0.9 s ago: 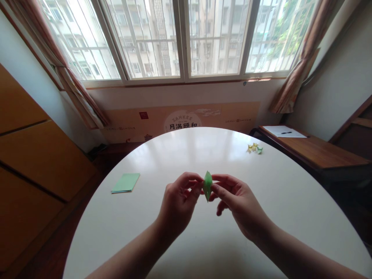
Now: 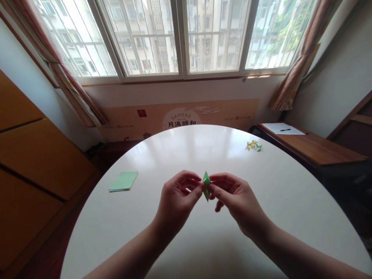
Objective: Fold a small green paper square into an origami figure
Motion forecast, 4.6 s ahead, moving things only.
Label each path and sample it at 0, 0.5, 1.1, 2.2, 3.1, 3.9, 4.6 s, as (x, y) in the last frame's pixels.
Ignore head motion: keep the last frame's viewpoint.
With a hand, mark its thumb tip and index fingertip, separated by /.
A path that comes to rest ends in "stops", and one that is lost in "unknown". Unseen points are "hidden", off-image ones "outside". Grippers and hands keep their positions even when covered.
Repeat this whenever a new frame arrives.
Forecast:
folded green origami paper: (206, 185) (206, 184) (205, 187) (206, 193) (205, 191) (206, 191) (207, 196)
left hand: (207, 185)/(201, 184) (207, 186)/(203, 184) (199, 192)/(207, 185) (201, 185)/(203, 181) (200, 183)/(200, 181) (204, 185)/(201, 187) (204, 188)/(201, 183)
right hand: (207, 187)/(206, 184) (205, 189)/(206, 185) (205, 191)/(205, 182) (203, 195)/(203, 177) (205, 196)/(203, 188) (208, 196)/(202, 188) (204, 187)/(204, 192)

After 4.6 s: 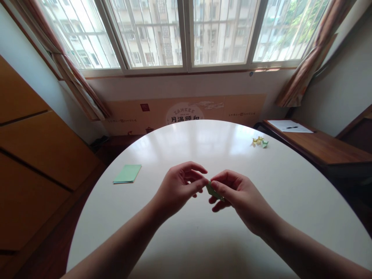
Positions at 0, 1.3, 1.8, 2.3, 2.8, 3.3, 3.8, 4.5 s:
folded green origami paper: (213, 191) (214, 182) (214, 184) (214, 186) (210, 191) (211, 190) (211, 191) (216, 183)
left hand: (210, 182)/(207, 177) (213, 179)/(215, 183) (211, 178)/(214, 181) (211, 179)/(214, 183) (204, 186)/(205, 190) (195, 174)/(197, 181) (205, 182)/(205, 194) (215, 181)/(215, 187)
right hand: (211, 182)/(210, 187) (213, 184)/(211, 177) (216, 183)/(212, 179) (216, 186)/(212, 182) (211, 191)/(205, 186) (210, 188)/(206, 187) (210, 191)/(206, 187) (217, 181)/(215, 178)

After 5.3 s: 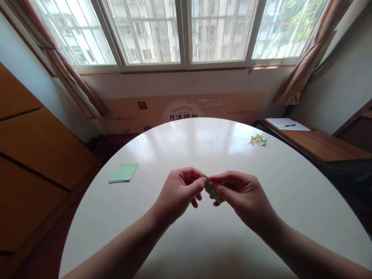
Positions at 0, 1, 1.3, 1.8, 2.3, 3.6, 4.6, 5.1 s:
folded green origami paper: (212, 189) (211, 191) (209, 190) (207, 187) (200, 178) (208, 186) (210, 188) (208, 191)
left hand: (208, 181)/(207, 186) (211, 181)/(211, 186) (208, 177)/(209, 184) (206, 176)/(206, 182) (198, 168)/(199, 175) (209, 181)/(208, 190) (208, 181)/(209, 187) (207, 183)/(209, 190)
right hand: (210, 186)/(208, 184) (208, 184)/(210, 189) (208, 181)/(210, 190) (207, 185)/(213, 192) (210, 199)/(209, 204) (210, 179)/(210, 185) stops

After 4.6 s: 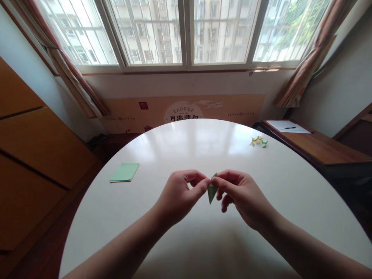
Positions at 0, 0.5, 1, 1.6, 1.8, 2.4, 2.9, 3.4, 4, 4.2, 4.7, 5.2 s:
folded green origami paper: (212, 189) (210, 192) (210, 197) (212, 188) (214, 185) (217, 182) (234, 165) (217, 177) (210, 184) (208, 184) (211, 190) (214, 192)
left hand: (210, 181)/(211, 188) (209, 184)/(211, 191) (213, 187)/(213, 193) (210, 181)/(210, 190) (211, 182)/(211, 189) (211, 185)/(210, 193) (208, 188)/(209, 195) (217, 185)/(212, 197) (214, 180)/(213, 185) (211, 178)/(209, 187) (219, 189)/(213, 201) (219, 195)/(216, 206)
right hand: (212, 180)/(212, 186) (213, 181)/(211, 185) (211, 183)/(212, 192) (210, 181)/(209, 185) (212, 180)/(210, 186) (212, 183)/(211, 188) (232, 163)/(230, 166) (213, 181)/(211, 183) (209, 184)/(210, 191) (211, 180)/(208, 186) (211, 180)/(212, 187) (217, 175)/(221, 183)

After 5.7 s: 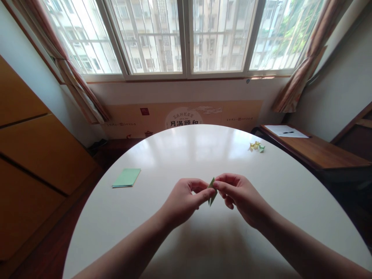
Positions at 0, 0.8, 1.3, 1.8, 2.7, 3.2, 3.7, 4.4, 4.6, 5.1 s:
folded green origami paper: (212, 191) (211, 199) (210, 199) (211, 196) (210, 186) (212, 180) (209, 178) (209, 185) (211, 183) (212, 184)
left hand: (215, 191)/(213, 198) (212, 189)/(212, 194) (209, 191)/(210, 196) (210, 189)/(211, 195) (210, 186)/(209, 193) (210, 188)/(211, 195) (207, 185)/(211, 190) (211, 185)/(208, 192) (211, 181)/(211, 190) (214, 187)/(212, 189)

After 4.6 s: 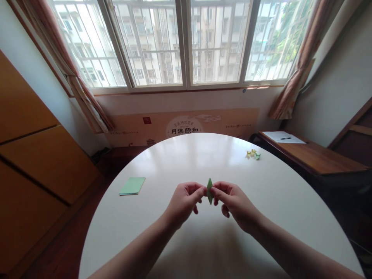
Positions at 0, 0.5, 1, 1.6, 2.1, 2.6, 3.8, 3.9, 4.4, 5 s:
left hand: (210, 188)/(210, 196) (212, 193)/(211, 195) (207, 190)/(209, 192) (201, 185)/(204, 184) (209, 190)/(210, 193) (212, 193)/(211, 198) (203, 192)/(208, 193) (203, 193)/(209, 193) (202, 185)/(203, 183) (212, 194)/(211, 200)
right hand: (209, 189)/(207, 195) (209, 191)/(213, 192) (210, 190)/(209, 190) (211, 188)/(209, 191) (210, 191)/(209, 192) (210, 195)/(208, 197) (209, 195)/(204, 195) (208, 196)/(204, 195) (211, 192)/(205, 195) (209, 193)/(209, 204)

